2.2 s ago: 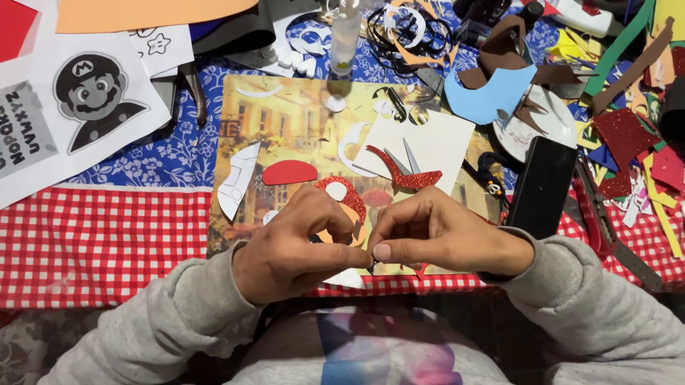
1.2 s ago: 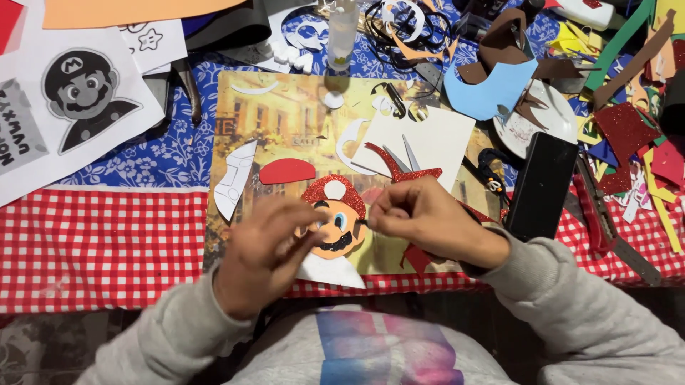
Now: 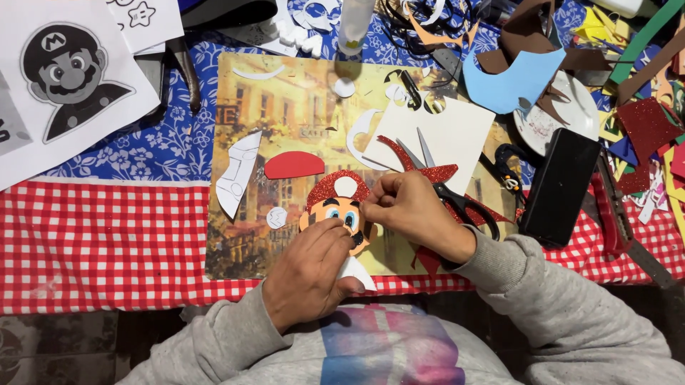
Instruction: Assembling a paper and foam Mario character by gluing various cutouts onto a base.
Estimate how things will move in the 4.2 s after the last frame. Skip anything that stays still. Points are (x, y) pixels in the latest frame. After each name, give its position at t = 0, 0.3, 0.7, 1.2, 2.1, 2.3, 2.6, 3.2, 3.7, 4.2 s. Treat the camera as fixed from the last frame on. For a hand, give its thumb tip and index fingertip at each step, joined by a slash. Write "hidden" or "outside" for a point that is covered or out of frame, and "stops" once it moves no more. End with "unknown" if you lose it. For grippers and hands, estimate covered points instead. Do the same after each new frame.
left hand: (368, 287)/(350, 237) (366, 285)/(349, 239) (364, 293)/(348, 242) (362, 294)/(347, 244) (345, 269)/(334, 207) (345, 268)/(332, 203) (341, 260)/(330, 200) (339, 261)/(323, 204) (348, 273)/(335, 224) (286, 373)/(261, 365)
right hand: (365, 208)/(374, 213) (370, 199)/(379, 201) (377, 217)/(367, 202) (379, 214)/(368, 203) (381, 217)/(371, 208) (379, 218)/(371, 207) (392, 211)/(372, 199) (386, 214)/(377, 207) (394, 222)/(381, 212) (489, 282)/(522, 292)

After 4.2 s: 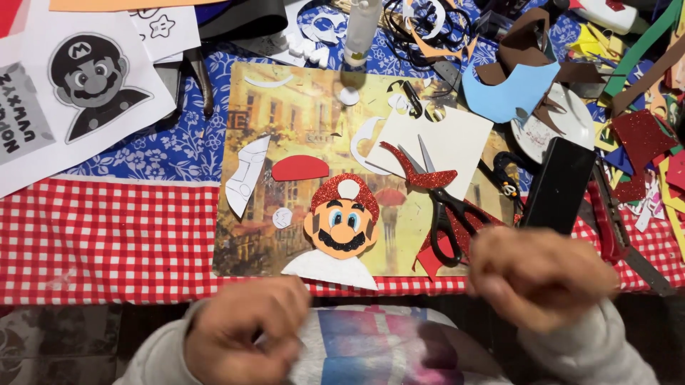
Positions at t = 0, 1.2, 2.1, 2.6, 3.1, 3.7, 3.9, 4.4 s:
left hand: (297, 359)/(273, 351) outside/(558, 338) (335, 224)/(320, 195) (354, 237)/(339, 195) stops
right hand: (488, 276)/(519, 285) outside (391, 218)/(395, 185) (378, 229)/(383, 191) (373, 230)/(381, 188) (384, 227)/(384, 187) (380, 228)/(383, 188) (392, 225)/(390, 184)

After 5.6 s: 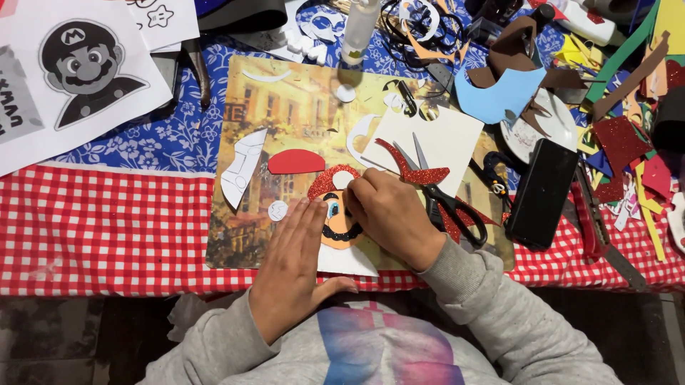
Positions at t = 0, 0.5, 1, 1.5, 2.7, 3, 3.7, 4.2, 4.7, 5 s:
small black foam eyebrow: (348, 197) (353, 198) (353, 198) (368, 200) (362, 198) stops
curved red glitter hat brim: (394, 151) (394, 151) (394, 151) (394, 151) (387, 144) (384, 157) (344, 197) stops
left hand: (358, 288)/(321, 204) (357, 286)/(321, 202) (324, 272)/(280, 226) (308, 280)/(291, 261) (316, 274)/(297, 244) (313, 264)/(291, 229) (319, 191)/(317, 186) (323, 193)/(315, 190) (329, 199)/(315, 189) (328, 200)/(314, 191)
right hand: (348, 199)/(355, 193) (410, 187)/(418, 183) (444, 329)/(435, 313) (390, 274)/(398, 255) (393, 167)/(408, 160) (398, 170)/(406, 161) (372, 196)/(370, 199) (363, 199)/(363, 202) stops

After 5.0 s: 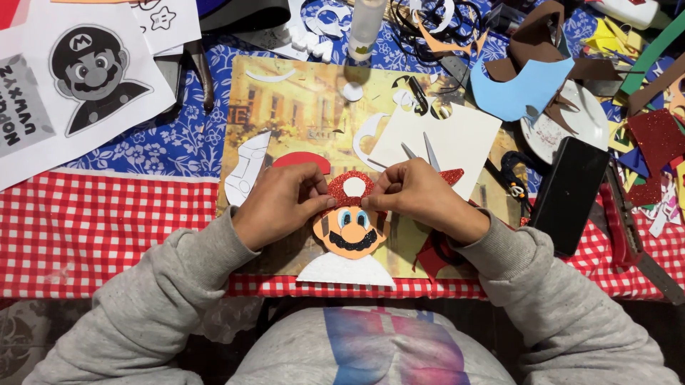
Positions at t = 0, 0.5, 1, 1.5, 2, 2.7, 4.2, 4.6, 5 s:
curved red glitter hat brim: (348, 201) (348, 202) (353, 203) (351, 201) (353, 194) (371, 149) (386, 165) (366, 189) (357, 194)
left hand: (333, 202)/(320, 192) (333, 202)/(319, 194) (329, 217)/(321, 199) (328, 215)/(323, 197) (330, 206)/(322, 197) (341, 232)/(338, 212) (339, 233)/(343, 209) (340, 236)/(341, 211) (343, 239)/(342, 211)
right hand: (366, 203)/(373, 207) (367, 205)/(377, 207) (379, 214)/(384, 206) (377, 213)/(382, 202) (381, 205)/(384, 209) (387, 177)/(383, 183) (398, 194)/(396, 190) (386, 208)/(386, 198) (383, 211)/(384, 196)

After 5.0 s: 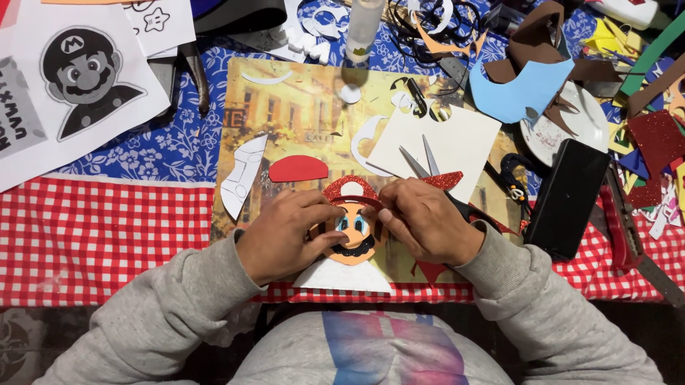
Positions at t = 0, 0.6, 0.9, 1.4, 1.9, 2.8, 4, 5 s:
curved red glitter hat brim: (359, 199) (382, 184) (354, 199) stops
left hand: (343, 242)/(342, 214) (342, 237)/(340, 212) (325, 198)/(325, 182) (324, 207)/(324, 200) (325, 207)/(325, 200) (329, 212)/(324, 204) (326, 219)/(341, 206) (317, 214)/(340, 202)
right hand: (384, 214)/(385, 199) (397, 204)/(398, 197) (389, 210)/(392, 214) (381, 214)/(384, 219) (382, 210)/(386, 215) (381, 207)/(391, 209) stops

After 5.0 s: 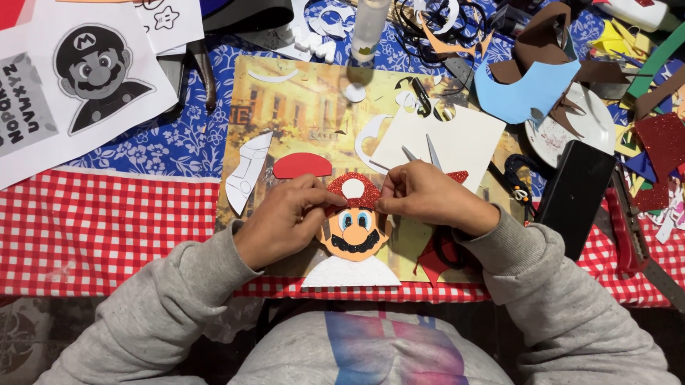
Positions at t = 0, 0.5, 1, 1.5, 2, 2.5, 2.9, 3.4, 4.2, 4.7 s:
curved red glitter hat brim: (356, 202) (356, 202) (354, 201) (354, 199) (348, 200) (352, 193) (354, 192) (364, 195) (355, 225) (391, 279)
clear plastic glue bottle: (369, 27) (369, 27) (369, 27) (369, 27) (369, 27) (369, 27) (369, 27) (369, 27) (430, 13) outside
left hand: (320, 212)/(342, 201) (326, 214)/(342, 202) (325, 213)/(342, 201) (326, 207)/(340, 199) (321, 192)/(326, 181) (336, 192)/(331, 185) (342, 198)/(340, 187) (337, 195)/(337, 187) (329, 231)/(341, 222) (369, 279)/(377, 276)
right hand: (380, 207)/(392, 208) (381, 206)/(394, 209) (373, 204)/(378, 193) (372, 211)/(377, 197) (372, 202)/(380, 193) (374, 201)/(380, 189) (369, 202)/(380, 189) (373, 161)/(374, 145) (429, 56)/(427, 16) outside

